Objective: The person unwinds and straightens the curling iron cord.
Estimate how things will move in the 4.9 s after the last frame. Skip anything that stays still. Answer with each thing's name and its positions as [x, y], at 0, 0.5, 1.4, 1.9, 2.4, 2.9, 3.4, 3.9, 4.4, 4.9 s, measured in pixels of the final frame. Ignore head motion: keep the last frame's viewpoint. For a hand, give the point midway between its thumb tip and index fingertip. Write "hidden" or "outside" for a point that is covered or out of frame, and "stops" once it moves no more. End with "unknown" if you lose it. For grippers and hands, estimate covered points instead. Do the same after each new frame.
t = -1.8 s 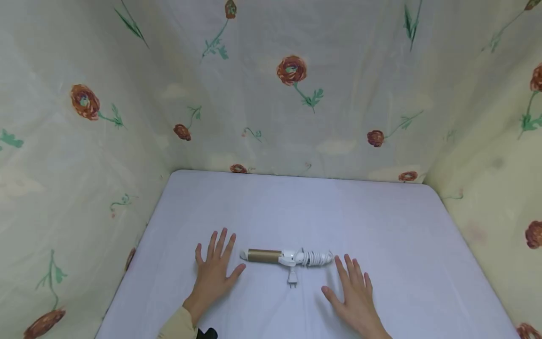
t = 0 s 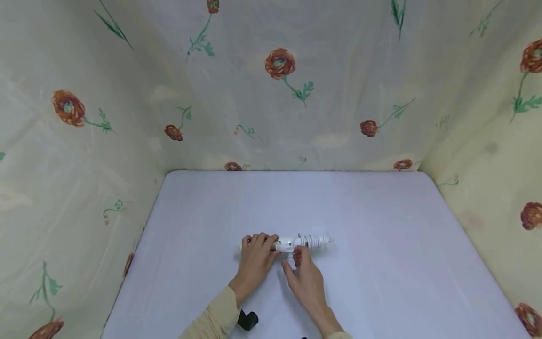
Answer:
white and gold curling iron with cord: [285, 245] [277, 238] [280, 247] [279, 252] [278, 254] [280, 251] [278, 245] [276, 240] [276, 236] [276, 235]
left hand: [289, 240] [281, 234] [283, 241] [281, 244] [279, 246] [279, 245] [277, 240] [276, 236] [276, 232] [277, 231]
right hand: [298, 251] [301, 244] [305, 222] [307, 218] [308, 219] [311, 222] [308, 230] [309, 236] [305, 239] [301, 241]

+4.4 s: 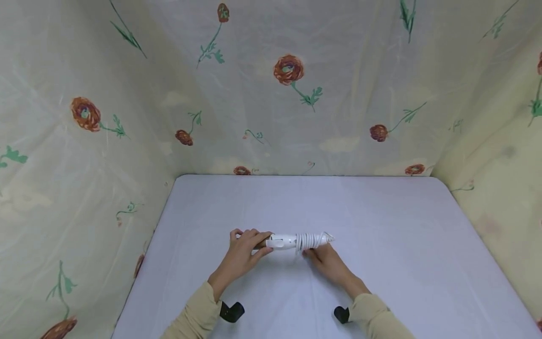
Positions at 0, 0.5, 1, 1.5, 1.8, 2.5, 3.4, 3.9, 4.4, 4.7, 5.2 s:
right hand: [313, 245] [309, 247] [307, 249] [307, 259] [309, 264] [304, 265] [307, 256] [308, 249] [306, 241] [306, 238] [310, 232]

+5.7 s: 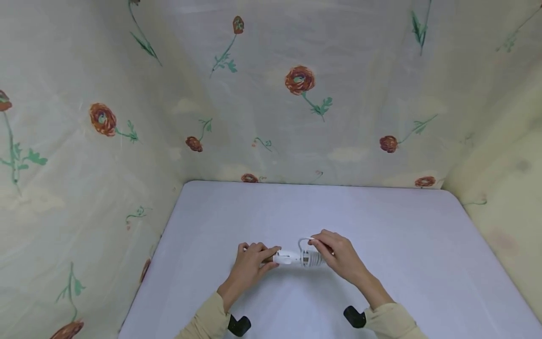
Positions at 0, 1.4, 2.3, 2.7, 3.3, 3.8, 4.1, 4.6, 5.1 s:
right hand: [319, 238] [327, 232] [329, 241] [328, 247] [325, 254] [311, 265] [310, 266] stops

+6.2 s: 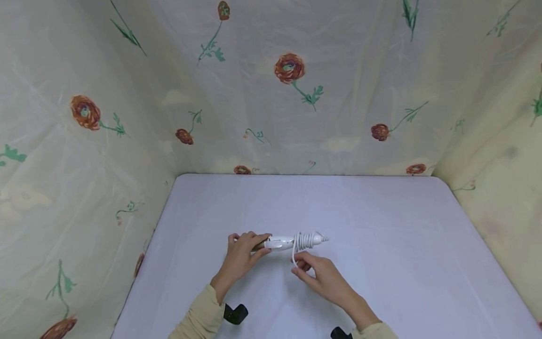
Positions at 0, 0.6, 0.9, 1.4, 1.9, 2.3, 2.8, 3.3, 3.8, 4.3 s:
white and gold curling iron with cord: [279, 243] [279, 242] [279, 242] [281, 244] [280, 245] [281, 246] [280, 247] [278, 247] [280, 251] [280, 255]
right hand: [300, 259] [303, 255] [305, 253] [307, 246] [306, 242] [307, 238] [306, 235] [308, 228] [311, 225] [312, 225]

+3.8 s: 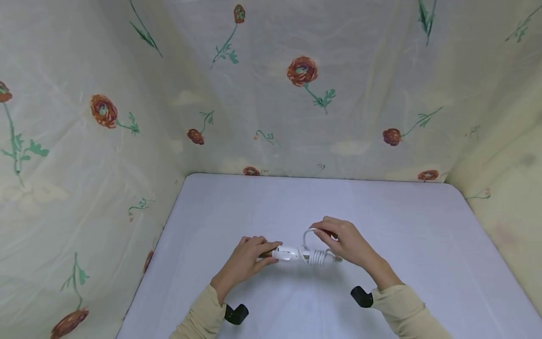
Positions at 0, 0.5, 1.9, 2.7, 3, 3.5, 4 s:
white and gold curling iron with cord: [288, 253] [287, 257] [288, 248] [290, 241] [290, 239] stops
left hand: [289, 247] [288, 249] [287, 241] [291, 236] stops
right hand: [320, 228] [321, 229] [324, 240] [325, 246] [322, 248] [318, 255] [318, 259]

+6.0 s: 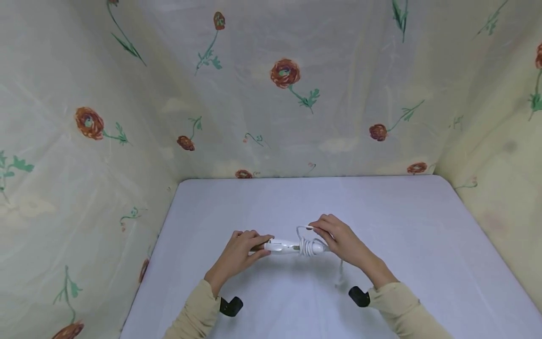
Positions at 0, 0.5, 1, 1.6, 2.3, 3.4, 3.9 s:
right hand: [319, 227] [321, 231] [321, 241] [318, 248] [307, 250] [314, 253] [317, 244]

